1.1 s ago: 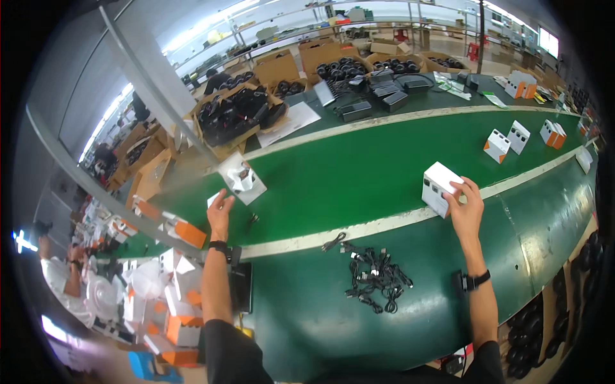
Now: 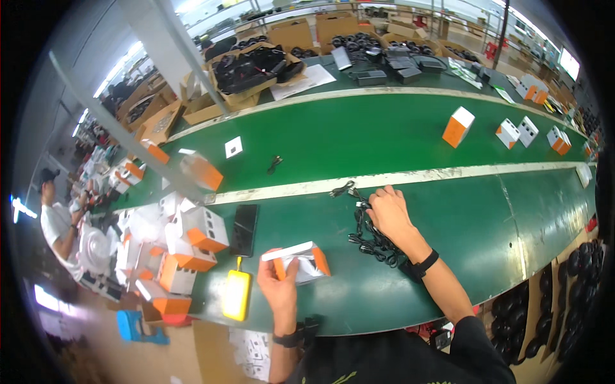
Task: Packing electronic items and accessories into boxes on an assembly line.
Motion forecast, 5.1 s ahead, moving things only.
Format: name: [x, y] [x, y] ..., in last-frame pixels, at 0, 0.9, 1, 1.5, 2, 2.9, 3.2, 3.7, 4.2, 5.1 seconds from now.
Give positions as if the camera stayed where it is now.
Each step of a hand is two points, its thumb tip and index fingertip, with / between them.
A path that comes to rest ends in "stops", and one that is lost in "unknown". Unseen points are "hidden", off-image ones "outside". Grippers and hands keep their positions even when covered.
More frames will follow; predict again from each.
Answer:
white and orange product box: [299, 264] [299, 264] [298, 265] [293, 267] [288, 254] [301, 269] [297, 272] [298, 264] [298, 268] [457, 132]
bundled black USB cable: hidden [368, 218] [367, 213] [327, 256] [304, 253] hidden hidden hidden hidden hidden
small white instruction leaflet: [234, 147] [234, 147] [234, 147] [234, 147] [234, 147] [234, 147] [234, 147] [234, 147] [234, 147] [293, 138]
left hand: [298, 260]/[282, 250] [294, 262]/[282, 252] [293, 262]/[282, 252] [295, 273]/[275, 254] [282, 277]/[270, 257] [299, 269]/[290, 252] [303, 286]/[294, 268] [301, 284]/[297, 269] [299, 291]/[300, 274] [298, 144]/[292, 125]
right hand: [371, 212]/[376, 205] [379, 217]/[377, 212] [372, 217]/[371, 207] [344, 263]/[326, 249] [295, 274]/[290, 264] [330, 292]/[320, 276] [330, 292]/[324, 281] [326, 275]/[311, 267] [324, 284]/[312, 277] [423, 151]/[425, 144]

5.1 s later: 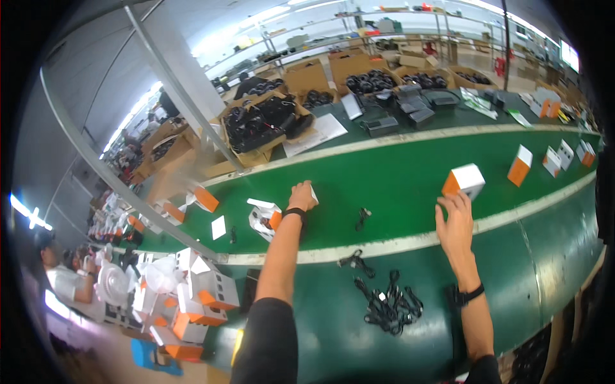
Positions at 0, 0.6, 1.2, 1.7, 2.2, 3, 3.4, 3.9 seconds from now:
white and orange product box: [265, 220] [265, 220] [265, 220] [265, 220] [265, 220] [265, 220] [334, 211] [293, 316]
bundled black USB cable: [362, 219] [381, 224] [418, 226] [439, 209] [425, 218] [400, 221] [414, 256] [288, 330]
small white instruction leaflet: [312, 195] [332, 238] [285, 254] [241, 267] outside hidden hidden hidden
small white instruction leaflet: [218, 228] [218, 228] [237, 221] [244, 253] outside hidden hidden hidden
left hand: [318, 200]/[311, 180] [350, 245]/[341, 240] [248, 224]/[230, 229] [279, 257]/[258, 242] outside [318, 282]/[292, 242] [342, 227]/[326, 201] [314, 328]/[288, 310]
right hand: [443, 209]/[445, 200] [395, 226]/[387, 222] [422, 230]/[423, 225] [447, 204]/[446, 199] [433, 209]/[432, 205] [407, 214]/[399, 198] [416, 250]/[406, 236] [313, 331]/[298, 323]

